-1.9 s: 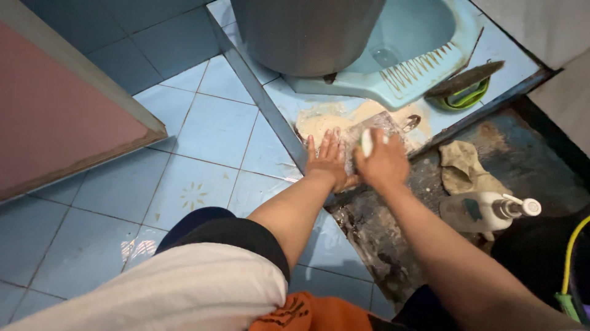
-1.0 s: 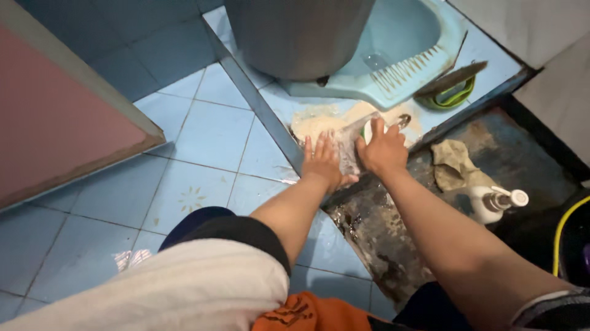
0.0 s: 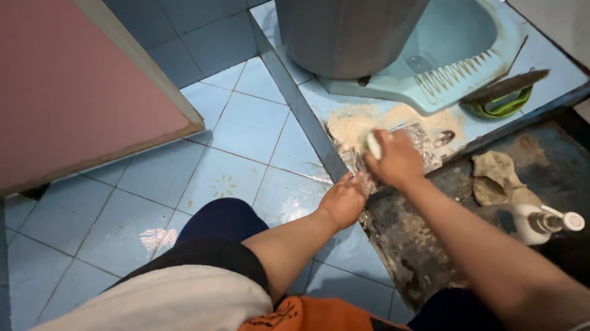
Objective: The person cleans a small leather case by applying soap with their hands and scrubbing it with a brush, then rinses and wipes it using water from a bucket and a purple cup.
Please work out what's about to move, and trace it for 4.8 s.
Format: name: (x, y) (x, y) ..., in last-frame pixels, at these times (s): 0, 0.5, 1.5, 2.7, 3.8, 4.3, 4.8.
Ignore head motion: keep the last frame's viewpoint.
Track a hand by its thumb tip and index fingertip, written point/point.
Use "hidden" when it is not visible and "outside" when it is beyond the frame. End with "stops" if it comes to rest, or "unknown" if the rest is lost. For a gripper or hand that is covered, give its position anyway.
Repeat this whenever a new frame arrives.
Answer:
small brown leather case with loop strap: (398, 154) (401, 157) (397, 150) (392, 154) (385, 151) (397, 152) (392, 155)
green and white scrub brush: (375, 146) (352, 140) (369, 162) (377, 141) (407, 134) (357, 166) (366, 190)
left hand: (359, 199)/(367, 185) (358, 209)/(362, 193) (358, 198)/(361, 182) (364, 220)/(363, 202) (355, 159)/(365, 137) (349, 152)/(364, 144) (354, 153)/(356, 149)
right hand: (368, 148)/(380, 129) (345, 154)/(350, 131) (358, 174)/(356, 149) (371, 149)/(394, 130) (393, 141)/(422, 124) (351, 181)/(366, 149) (356, 197)/(370, 168)

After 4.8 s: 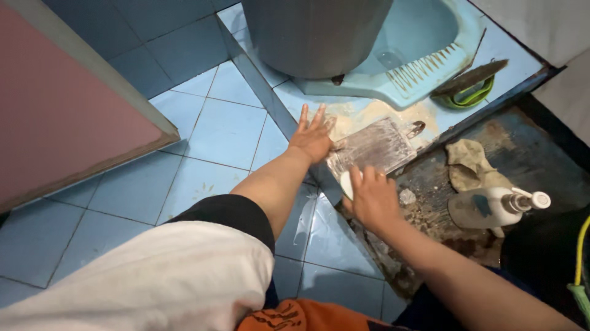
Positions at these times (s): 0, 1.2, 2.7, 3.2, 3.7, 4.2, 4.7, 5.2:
small brown leather case with loop strap: (372, 149) (365, 143) (373, 147) (373, 145) (365, 147) (368, 147) (363, 142) (363, 141)
green and white scrub brush: (349, 185) (397, 136) (412, 118) (415, 117) (384, 122) (390, 115) (382, 125) (348, 126)
left hand: (335, 150)/(336, 145) (362, 182)/(353, 139) (364, 185)/(358, 142) (365, 184)/(358, 141) (366, 181)/(357, 138) (373, 177)/(359, 136) (366, 180)/(348, 134) (364, 175)/(330, 124)
right hand: (340, 193)/(351, 163) (376, 144)/(404, 128) (397, 124)/(423, 109) (399, 123)/(425, 105) (369, 129)/(396, 110) (372, 124)/(409, 105) (369, 139)/(393, 107) (342, 137)/(356, 111)

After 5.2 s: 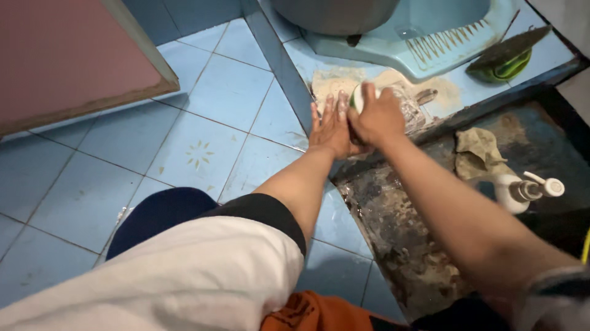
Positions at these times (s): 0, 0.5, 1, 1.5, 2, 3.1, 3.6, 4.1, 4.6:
small brown leather case with loop strap: (373, 118) (375, 117) (371, 114) (370, 116) (375, 117) (376, 117) (388, 113) (379, 115) (384, 112)
green and white scrub brush: (360, 99) (370, 108) (395, 104) (393, 85) (374, 93) (421, 100) (455, 86) (464, 110) (464, 110)
left hand: (369, 153)/(342, 95) (369, 153)/(347, 93) (368, 152)/(344, 94) (370, 152)/(342, 92) (369, 153)/(344, 94) (369, 151)/(342, 94) (386, 149)/(365, 89) (405, 144)/(379, 91) (404, 141)/(385, 82)
right hand: (353, 110)/(371, 85) (363, 115)/(381, 90) (377, 114)/(392, 93) (375, 97)/(392, 77) (366, 105)/(380, 83) (405, 107)/(431, 84) (465, 81)/(486, 76) outside outside

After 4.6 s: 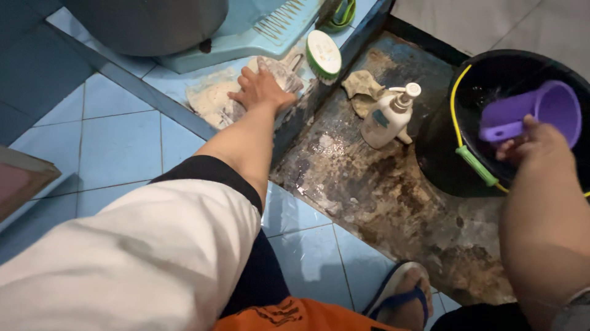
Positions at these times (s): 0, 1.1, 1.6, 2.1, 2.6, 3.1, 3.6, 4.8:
small brown leather case with loop strap: (267, 85) (282, 75) (299, 128) (301, 116) (271, 66) (266, 58) (261, 64) (287, 73)
purple plastic cup with handle: (539, 112) (489, 2) outside outside outside outside outside outside
left hand: (296, 100)/(255, 61) (291, 51)/(246, 23) (310, 100)/(297, 78) (309, 95)/(294, 63) (279, 24)/(249, 14) (254, 23)/(258, 17) (259, 27)/(251, 9) (250, 54)/(282, 83)
right hand: (542, 127)/(532, 130) (506, 0)/(502, 6) (323, 3)/outside (302, 6)/(309, 4) outside (317, 0)/outside (326, 3)/outside (345, 22)/(359, 7)

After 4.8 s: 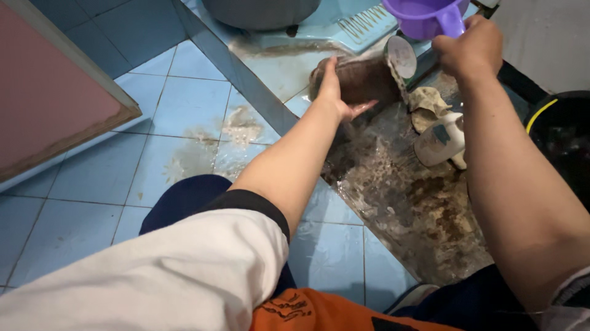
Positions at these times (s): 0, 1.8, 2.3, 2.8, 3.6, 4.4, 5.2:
small brown leather case with loop strap: (361, 81) (344, 64) (344, 76) (351, 73) (305, 92) (304, 94) (297, 87)
green and white scrub brush: (400, 59) (400, 59) (400, 59) (400, 59) (384, 58) (348, 89) (321, 84)
purple plastic cup with handle: (424, 15) (435, 13) outside hidden hidden (527, 154) (527, 154)
left hand: (333, 55)/(353, 89) (354, 56)/(345, 24) (325, 49)/(331, 68) (352, 32)/(341, 53) (337, 95)/(316, 68) (337, 90)/(326, 89) (312, 91)/(301, 75)
right hand: (438, 44)/(458, 33) (442, 19)/(464, 10) outside/(584, 46) (538, 39)/(536, 58) (385, 78)/(414, 63) (361, 113)/(360, 93) (329, 123)/(335, 96)

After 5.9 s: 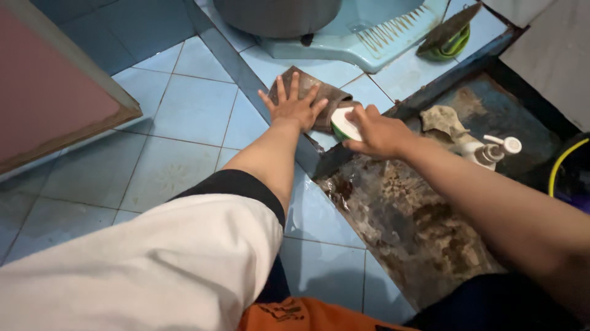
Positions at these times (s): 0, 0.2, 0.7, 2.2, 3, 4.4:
green and white scrub brush: (347, 124) (340, 116) (343, 142) (352, 88) (345, 85) (333, 99)
left hand: (324, 100)/(316, 85) (318, 105)/(320, 79) (321, 142)/(327, 102) (338, 139)/(335, 111) (335, 135)/(335, 117) (332, 138)/(336, 132)
right hand: (347, 147)/(352, 115) (332, 129)/(351, 102) (348, 161)/(344, 123) (338, 101)/(350, 73) (333, 103)/(346, 71) (328, 116)/(332, 82)

